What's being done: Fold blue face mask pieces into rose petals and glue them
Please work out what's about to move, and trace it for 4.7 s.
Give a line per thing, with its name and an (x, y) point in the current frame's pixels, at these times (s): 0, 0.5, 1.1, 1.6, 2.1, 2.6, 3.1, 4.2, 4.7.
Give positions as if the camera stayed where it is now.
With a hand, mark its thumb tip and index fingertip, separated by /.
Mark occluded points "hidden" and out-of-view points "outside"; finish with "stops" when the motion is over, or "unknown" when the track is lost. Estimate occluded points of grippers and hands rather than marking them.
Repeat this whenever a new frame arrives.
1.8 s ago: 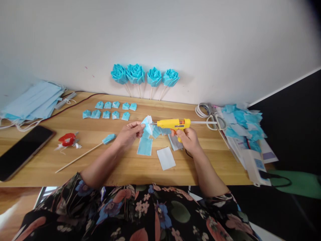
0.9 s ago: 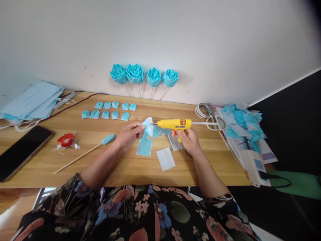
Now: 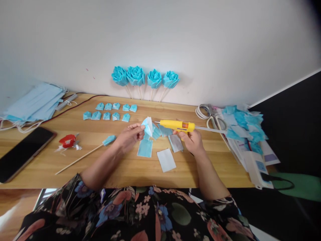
yellow hot glue gun: (180, 127) (178, 126) (176, 127) (176, 129) (184, 120) (185, 133) (181, 139) (201, 143) (221, 142)
right hand: (179, 131)/(175, 134) (178, 131)/(172, 137) (176, 132)/(173, 138) (174, 135)/(172, 138) (187, 124)/(175, 131) (186, 136)/(176, 143) (182, 142)/(173, 148) (202, 144)/(199, 152) (229, 141)/(226, 149)

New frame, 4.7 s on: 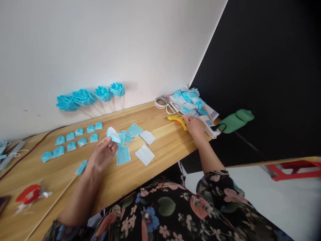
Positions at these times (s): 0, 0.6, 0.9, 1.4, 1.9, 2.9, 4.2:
folded blue mask petal: (113, 135) (112, 134) (112, 134) (116, 135) (119, 136) (124, 135) (133, 122)
left hand: (112, 137)/(107, 145) (110, 136)/(106, 144) (110, 135)/(108, 144) (113, 136)/(114, 141) (118, 138)/(118, 142) (109, 134)/(115, 134) unknown
right hand: (183, 117)/(185, 124) (144, 118)/(143, 121) (124, 121)/(118, 119) (119, 142)/(116, 123) (121, 140)/(117, 121) (123, 136)/(118, 121) (132, 123)/(128, 108)

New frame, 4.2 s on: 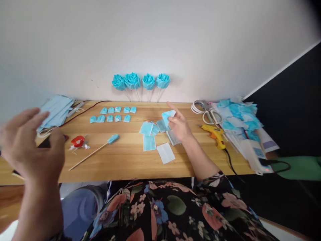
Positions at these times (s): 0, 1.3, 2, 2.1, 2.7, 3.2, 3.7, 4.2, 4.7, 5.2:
folded blue mask petal: (168, 117) (153, 120) (152, 118) (152, 118) (153, 118) (152, 120) (154, 122) (155, 122) (155, 124) (158, 127)
right hand: (168, 118)/(167, 102) (162, 118)/(159, 120) (167, 115)/(163, 122) (166, 116)/(162, 120) (158, 124)/(156, 126) (157, 125)/(155, 126) (159, 123)/(159, 123) (158, 124)/(160, 107) (166, 117)/(164, 105) (161, 122)/(158, 112)

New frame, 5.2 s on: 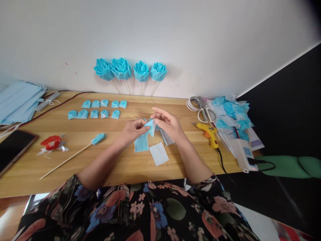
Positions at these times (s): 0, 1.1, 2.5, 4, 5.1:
left hand: (152, 128)/(148, 129) (149, 122)/(147, 119) (151, 126)/(147, 127) (151, 126)/(147, 127) (149, 123)/(146, 125)

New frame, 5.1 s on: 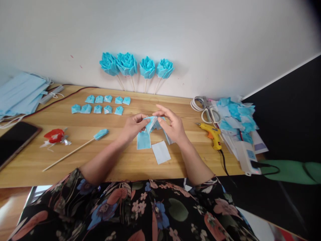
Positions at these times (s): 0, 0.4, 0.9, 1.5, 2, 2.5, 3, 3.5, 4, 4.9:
folded blue mask petal: (151, 123) (149, 124) (150, 124) (150, 123) (150, 122) (151, 123) (151, 124) (147, 117) (148, 117) (151, 119)
left hand: (154, 121)/(149, 122) (151, 118)/(148, 123) (151, 118)/(150, 121) (151, 117)/(148, 120) (152, 118)/(149, 120) (151, 116)/(149, 121) (153, 120)/(149, 121) (148, 114)/(145, 116) (150, 115)/(147, 118) (153, 118)/(149, 120)
right hand: (159, 119)/(155, 105) (160, 119)/(154, 107) (160, 119)/(153, 109) (163, 114)/(159, 104) (157, 118)/(152, 110) (156, 120)/(152, 111) (155, 120)/(152, 109) (156, 121)/(152, 117) (154, 120)/(151, 120) (155, 119)/(154, 109)

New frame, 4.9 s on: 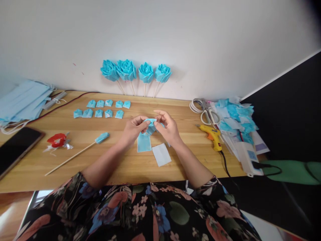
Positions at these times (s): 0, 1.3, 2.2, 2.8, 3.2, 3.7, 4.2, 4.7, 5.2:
folded blue mask petal: (150, 122) (152, 120) (149, 119) (155, 122) (154, 121) (150, 118) (153, 120) (149, 122) (154, 127)
left hand: (152, 121)/(149, 123) (155, 124)/(151, 125) (151, 122)/(147, 125) (154, 127)/(151, 120) (155, 126)/(150, 129) (152, 122)/(147, 127) (150, 121)/(150, 121) (147, 122)/(146, 123) (153, 128)/(150, 129)
right hand: (154, 122)/(154, 112) (156, 120)/(155, 109) (154, 124)/(152, 111) (156, 123)/(153, 111) (156, 122)/(153, 110) (154, 123)/(152, 110) (155, 124)/(152, 110) (151, 128)/(149, 110) (155, 126)/(149, 117)

